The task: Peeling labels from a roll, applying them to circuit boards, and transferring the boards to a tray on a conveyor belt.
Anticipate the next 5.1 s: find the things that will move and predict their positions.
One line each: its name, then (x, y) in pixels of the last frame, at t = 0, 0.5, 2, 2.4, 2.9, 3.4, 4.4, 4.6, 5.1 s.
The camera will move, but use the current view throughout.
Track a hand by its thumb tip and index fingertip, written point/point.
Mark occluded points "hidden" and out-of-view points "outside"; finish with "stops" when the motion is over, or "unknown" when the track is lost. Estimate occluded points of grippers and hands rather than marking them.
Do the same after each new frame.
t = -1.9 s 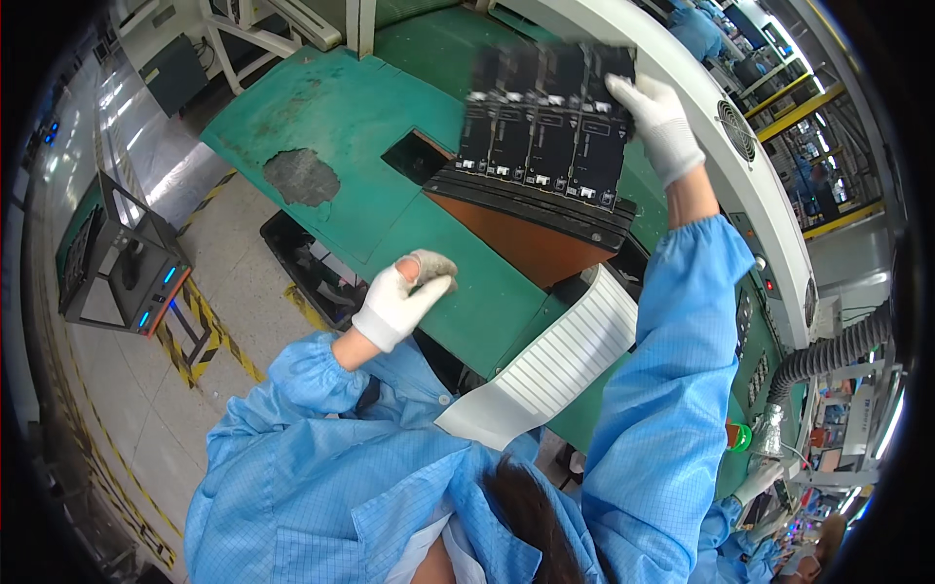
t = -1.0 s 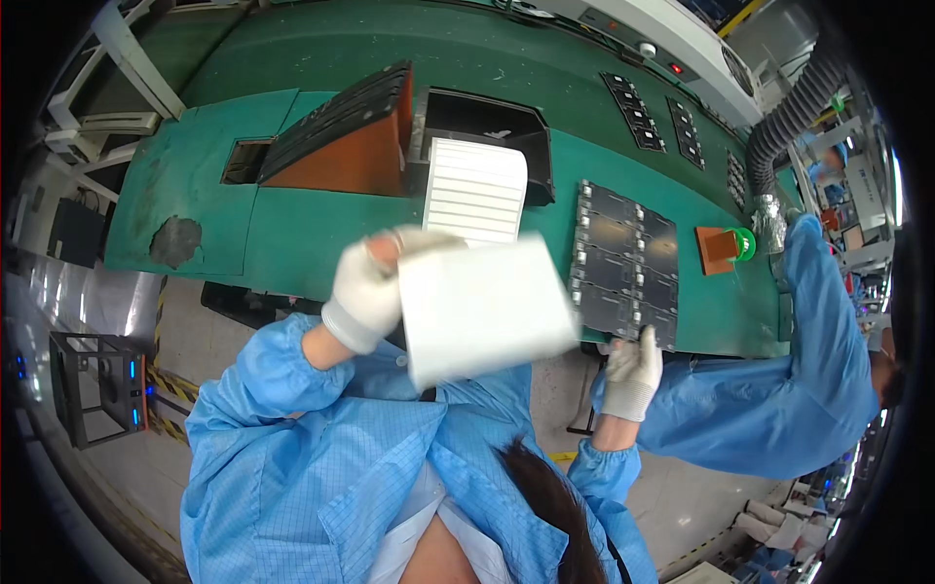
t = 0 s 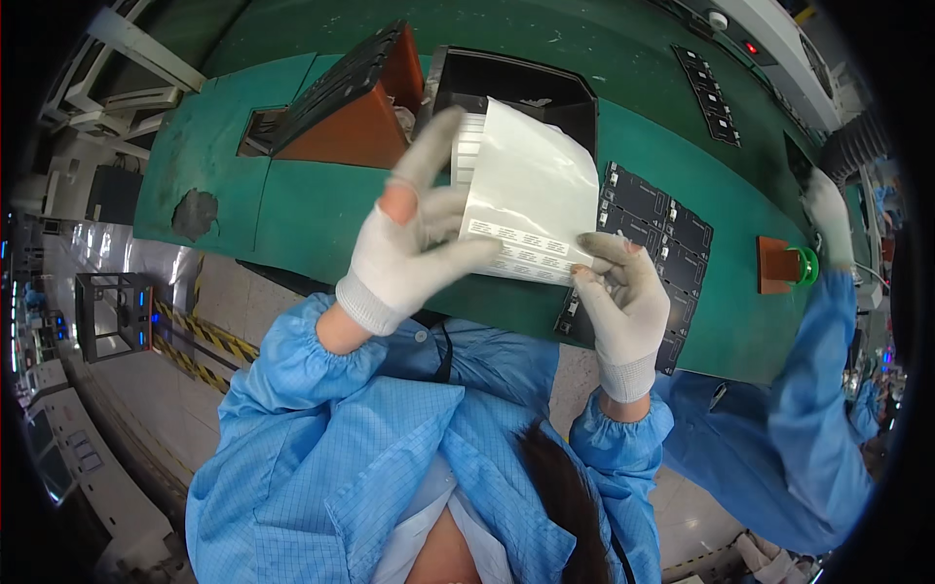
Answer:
white label roll strip: (526, 193) (517, 186) (520, 179) (519, 180) (516, 177) (520, 177) (520, 194) stops
left hand: (497, 238)/(479, 152) (513, 272)/(520, 232) (492, 263)/(496, 229) (492, 265)/(496, 230) (503, 261)/(511, 217) (518, 269)/(521, 228) (496, 275)/(501, 235) stops
right hand: (580, 275)/(583, 241) (572, 271)/(579, 225) (641, 205)/(646, 195) (641, 203)/(647, 194) (661, 206)/(677, 176) (560, 260)/(561, 210) (637, 252)/(641, 231) (636, 248)/(641, 231) (630, 249)/(637, 228)

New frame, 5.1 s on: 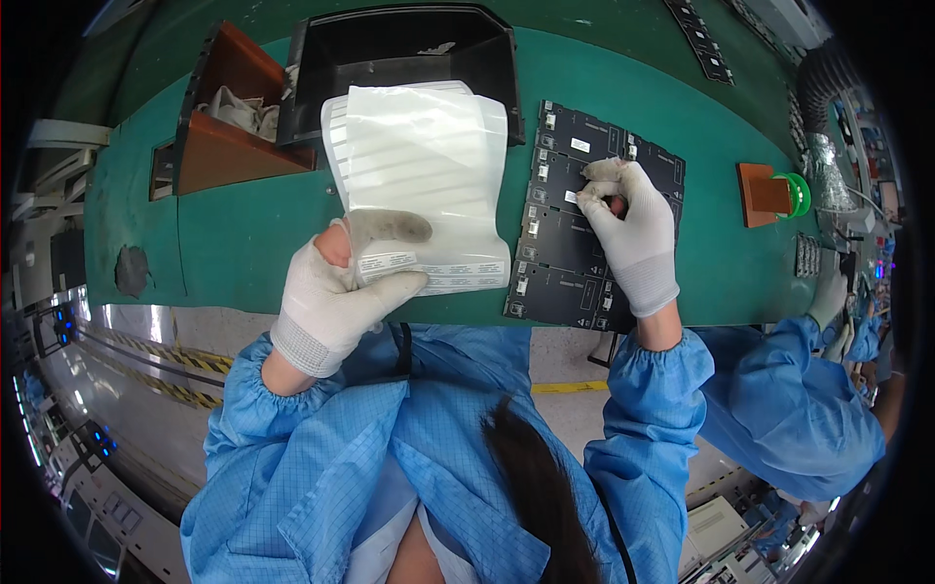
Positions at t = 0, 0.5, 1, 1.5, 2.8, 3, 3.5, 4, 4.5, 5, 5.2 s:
white label roll strip: (421, 187) (426, 178) (424, 181) (418, 203) (415, 181) (415, 182) (405, 207) (401, 213) (401, 211) (398, 211) (394, 215)
small white label: hidden hidden hidden hidden hidden hidden (565, 299) (551, 311) stops
left hand: (417, 282)/(416, 231) (433, 290)/(443, 234) (429, 297)/(441, 237) (404, 313)/(402, 255) (421, 305)/(433, 247) (417, 305)/(432, 244) (395, 316)/(396, 250) (377, 327)/(372, 263) (377, 321)/(369, 256) (380, 313)/(370, 245) (387, 322)/(391, 268)
right hand: (587, 200)/(593, 174) (490, 281)/(483, 227) (498, 280)/(505, 241) (589, 258)/(597, 247) (430, 305)/(411, 273) (427, 309)/(403, 282) (585, 307)/(597, 280) (574, 314)/(583, 305) (570, 312)/(580, 300) (567, 316)/(584, 285) (564, 321)/(584, 271)

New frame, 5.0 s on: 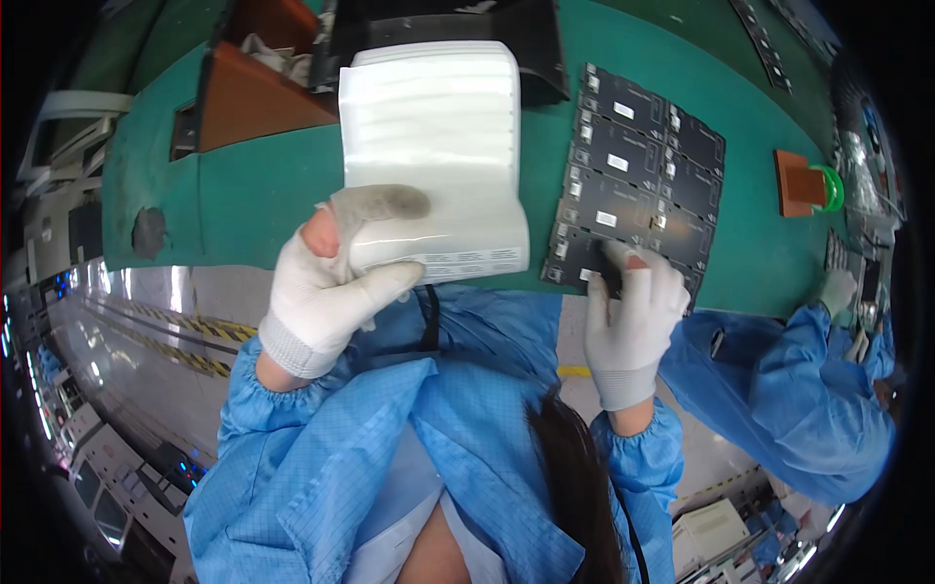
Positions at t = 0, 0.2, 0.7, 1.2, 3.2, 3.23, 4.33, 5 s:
white label roll strip: (432, 161) (428, 164) (421, 155) (431, 147) (461, 139) (463, 139) (452, 145) (448, 142)
small white label: hidden hidden hidden (673, 205) (700, 150) stops
left hand: (411, 267)/(401, 196) (418, 276)/(423, 219) (426, 276)/(415, 221) (419, 269)/(409, 212) (458, 252)/(457, 199) (462, 253)/(464, 202) (442, 256)/(431, 207) (432, 252)/(421, 200)
right hand: (602, 282)/(621, 249) (602, 284)/(625, 231) (535, 266)/(535, 232) (701, 215)/(718, 174) (707, 161)/(734, 125) (705, 165)/(731, 127) (700, 210)/(706, 186) (696, 194)/(703, 174)

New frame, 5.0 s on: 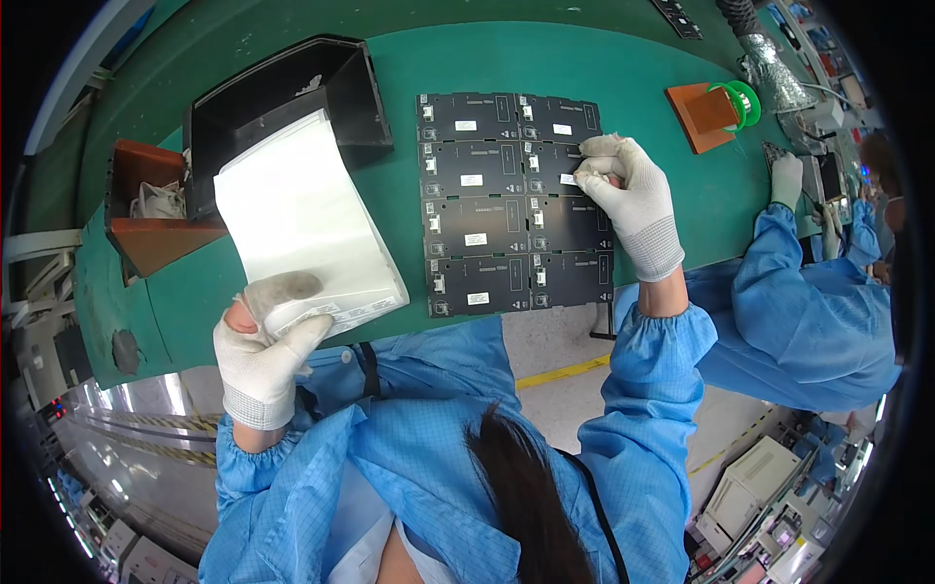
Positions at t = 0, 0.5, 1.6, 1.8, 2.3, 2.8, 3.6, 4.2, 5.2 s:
small white label: hidden hidden (510, 231) (584, 237) (571, 233) stops
left hand: (320, 325)/(301, 283) (313, 325)/(296, 283) (337, 323)/(314, 262) (316, 330)/(290, 264) (316, 318)/(279, 262) (315, 317)/(286, 267) (319, 312)/(300, 255) (332, 318)/(315, 272) (309, 323)/(282, 268)
right hand: (583, 174)/(587, 150) (578, 179)/(578, 145) (538, 232)/(547, 185) (605, 238)/(607, 211) (589, 231)/(592, 213) (584, 228)/(591, 208) (596, 234)/(616, 187) (367, 298)/(337, 261) (603, 279)/(604, 254)

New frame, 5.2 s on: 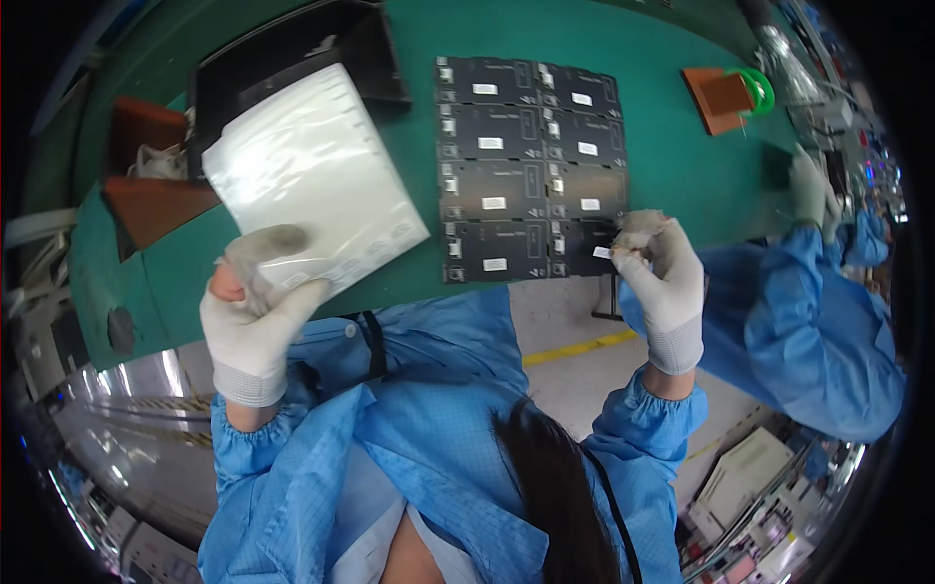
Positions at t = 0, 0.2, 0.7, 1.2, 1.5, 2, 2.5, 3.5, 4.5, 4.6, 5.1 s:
black circuit board strip: (491, 164) (491, 164) (491, 164) (491, 164) (491, 164) (491, 164) (491, 164) (489, 179) (577, 142) (624, 42) outside
black circuit board strip: (587, 168) (587, 168) (587, 168) (587, 168) (587, 168) (587, 168) (589, 174) outside outside stops
white label roll strip: (313, 182) (315, 179) (308, 179) (310, 179) (308, 178) (323, 249) (350, 208) stops
small white label: (602, 253) (596, 267) (590, 262) (590, 266) (587, 265) (588, 262) (588, 262) hidden hidden hidden hidden
left hand: (318, 291)/(290, 232) (322, 286)/(298, 228) (320, 283)/(297, 226) (324, 285)/(298, 232) (320, 287)/(296, 236) (315, 449)/(330, 355) (155, 419)/(236, 410) (438, 45)/(468, 49) (434, 108)/(425, 39) (302, 89)/(319, 29) (269, 234)/(255, 209)
right hand: (625, 257)/(627, 233) (618, 270)/(621, 256) (609, 261)/(616, 249) (610, 267)/(620, 255) (609, 267)/(618, 254) (684, 212)/(686, 196) (573, 100)/(577, 58) (794, 34)/(780, 35) (653, 59)/(644, 48) (741, 13)/(726, 16) outside

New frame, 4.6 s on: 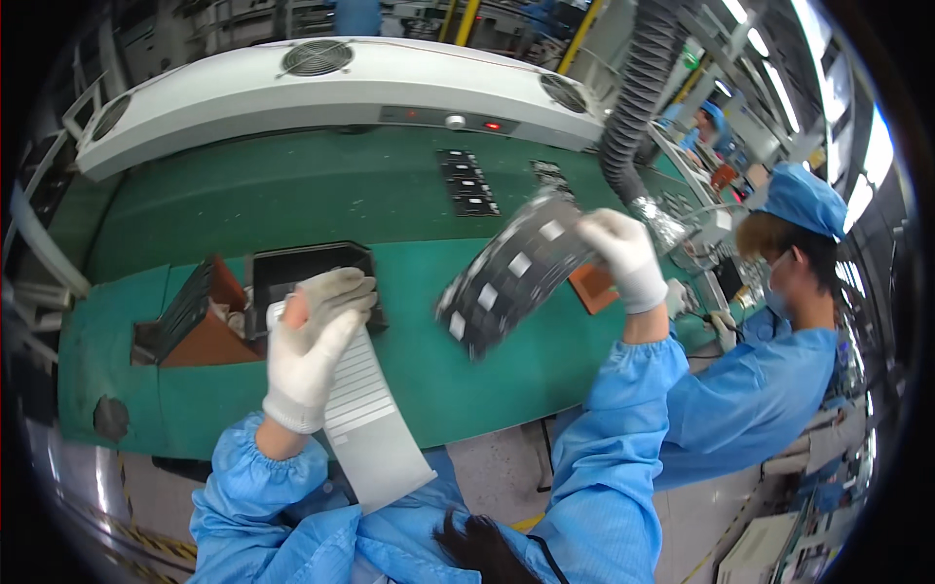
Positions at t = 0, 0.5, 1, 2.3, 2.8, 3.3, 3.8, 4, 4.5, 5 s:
black circuit board strip: (511, 273) (413, 188) (395, 191) stops
left hand: (349, 312)/(351, 275) (285, 395)/(279, 375) (242, 393)/(240, 378) (231, 393)/(231, 383) (232, 397)/(233, 386) (238, 394)/(237, 384) (231, 392)/(232, 383) (125, 327)/(128, 324) (85, 231)/(78, 225) (89, 231)/(87, 227)
right hand: (580, 227)/(575, 231) (426, 210)/(421, 209) (423, 253)/(419, 253) (405, 263)/(402, 262) (404, 267)/(401, 264) (405, 264)/(402, 261) (417, 262)/(413, 261) (421, 262)/(418, 262) (437, 270)/(433, 269) (455, 280)/(450, 280)

